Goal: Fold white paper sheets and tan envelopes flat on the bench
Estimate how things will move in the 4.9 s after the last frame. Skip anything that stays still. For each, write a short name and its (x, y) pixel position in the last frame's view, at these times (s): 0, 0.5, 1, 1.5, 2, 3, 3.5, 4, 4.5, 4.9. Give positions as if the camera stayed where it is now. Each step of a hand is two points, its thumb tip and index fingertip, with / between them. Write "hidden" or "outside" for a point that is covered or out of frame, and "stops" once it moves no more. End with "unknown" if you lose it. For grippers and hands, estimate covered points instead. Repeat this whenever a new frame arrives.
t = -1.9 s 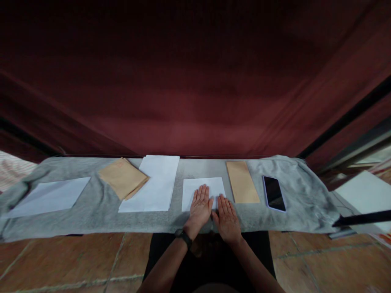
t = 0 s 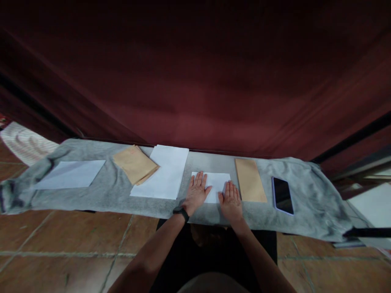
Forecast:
left hand: (210, 187)/(205, 175) (203, 195)/(199, 183) (212, 213)/(213, 198) (201, 205)/(198, 190) (211, 197)/(210, 184) (208, 184)/(206, 174) (202, 188)/(197, 177) (209, 204)/(210, 190) (213, 217)/(214, 200) (214, 218)/(216, 201)
right hand: (221, 195)/(228, 183) (222, 205)/(230, 191) (221, 215)/(223, 199) (222, 213)/(226, 197) (222, 211)/(226, 196) (215, 183)/(220, 174) (221, 187)/(227, 177) (215, 205)/(218, 192) (220, 210)/(225, 195) (225, 213)/(228, 198)

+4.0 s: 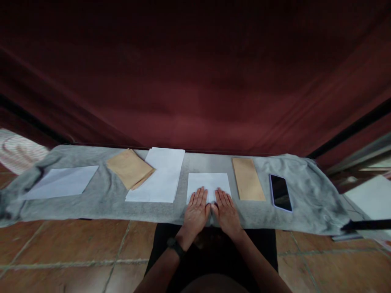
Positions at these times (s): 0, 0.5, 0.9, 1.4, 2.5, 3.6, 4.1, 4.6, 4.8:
folded white paper sheet: (208, 188) (208, 188) (208, 188) (208, 188) (208, 188) (208, 188) (210, 187) (212, 174) (211, 184)
left hand: (207, 206)/(207, 191) (211, 219)/(212, 201) (212, 220)/(214, 202) (212, 220)/(213, 203) (211, 218)/(213, 202) (192, 187)/(190, 184) (196, 186)/(193, 187) (198, 187)/(198, 185) (199, 191)/(195, 184)
right hand: (213, 207)/(215, 193) (218, 212)/(223, 195) (224, 214)/(226, 199) (214, 212)/(212, 199) (212, 187)/(212, 177) (219, 198)/(221, 186) (209, 207)/(211, 190) (227, 180)/(218, 172) (226, 187)/(222, 181)

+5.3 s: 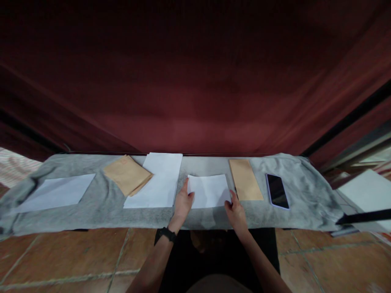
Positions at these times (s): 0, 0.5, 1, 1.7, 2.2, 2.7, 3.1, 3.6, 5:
left hand: (191, 193)/(187, 179) (205, 200)/(207, 187) (197, 195)/(193, 183) (203, 189)/(204, 179) (198, 189)/(193, 178) (197, 189)/(191, 180) (197, 190)/(191, 180) (210, 203)/(209, 190) (226, 199)/(229, 189)
right hand: (227, 202)/(229, 192) (210, 200)/(209, 188) (215, 196)/(220, 185) (206, 188)/(207, 179) (211, 187)/(216, 177) (218, 193)/(223, 182) (215, 211)/(217, 197) (218, 213)/(221, 198) (226, 220)/(224, 207)

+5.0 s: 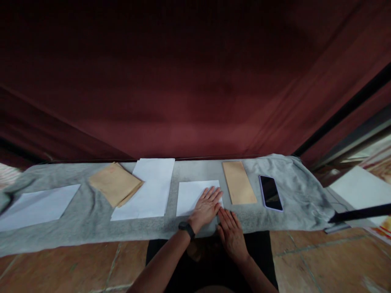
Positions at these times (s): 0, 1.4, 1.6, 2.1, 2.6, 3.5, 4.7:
left hand: (219, 204)/(222, 194) (201, 233)/(201, 215) (201, 234)/(201, 216) (207, 220)/(208, 205) (213, 203)/(216, 193) (207, 204)/(207, 191) (206, 228)/(208, 210)
right hand: (220, 227)/(217, 213) (187, 193)/(185, 184) (192, 202)/(189, 193) (211, 225)/(205, 215) (214, 225)/(207, 214) (210, 220)/(215, 204) (206, 212)/(207, 197)

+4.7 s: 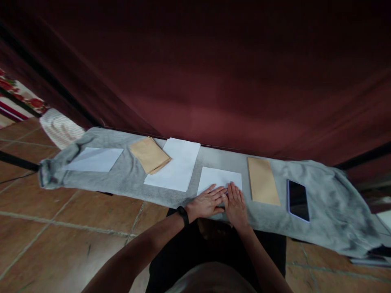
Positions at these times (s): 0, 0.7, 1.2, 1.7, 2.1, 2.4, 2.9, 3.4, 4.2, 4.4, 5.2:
folded white paper sheet: (221, 184) (221, 184) (221, 184) (221, 184) (221, 184) (221, 184) (221, 184) (214, 176) (216, 184) stops
left hand: (223, 212)/(227, 197) (211, 189)/(208, 177) (215, 181)/(214, 171) (210, 181)/(205, 170) (212, 196)/(214, 185) (219, 201)/(218, 188) (221, 198)/(223, 182) (208, 179)/(210, 174) (199, 189)/(201, 180) (199, 190)/(201, 181) (210, 186)/(206, 175)
right hand: (224, 198)/(227, 186) (231, 195)/(236, 185) (225, 183)/(229, 173) (230, 183)/(239, 175) (236, 196)/(240, 185) (240, 191)/(241, 186) (237, 185)/(234, 190) (237, 188)/(232, 186) (238, 191)/(238, 183) (238, 190)/(238, 183) (226, 188)/(231, 178)

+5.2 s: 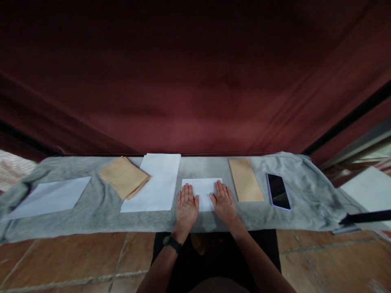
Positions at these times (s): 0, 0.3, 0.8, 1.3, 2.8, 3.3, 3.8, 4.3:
left hand: (195, 198)/(190, 187) (194, 196)/(188, 186) (200, 194)/(200, 182) (194, 194)/(189, 183) (194, 216)/(186, 201) (192, 218)/(184, 203) (204, 221)/(202, 206) (204, 219)/(204, 206)
right hand: (213, 196)/(216, 184) (216, 195)/(220, 184) (204, 192)/(204, 182) (211, 192)/(215, 181) (218, 216)/(221, 201) (222, 218)/(224, 202) (223, 217)/(224, 202) (224, 210)/(217, 204)

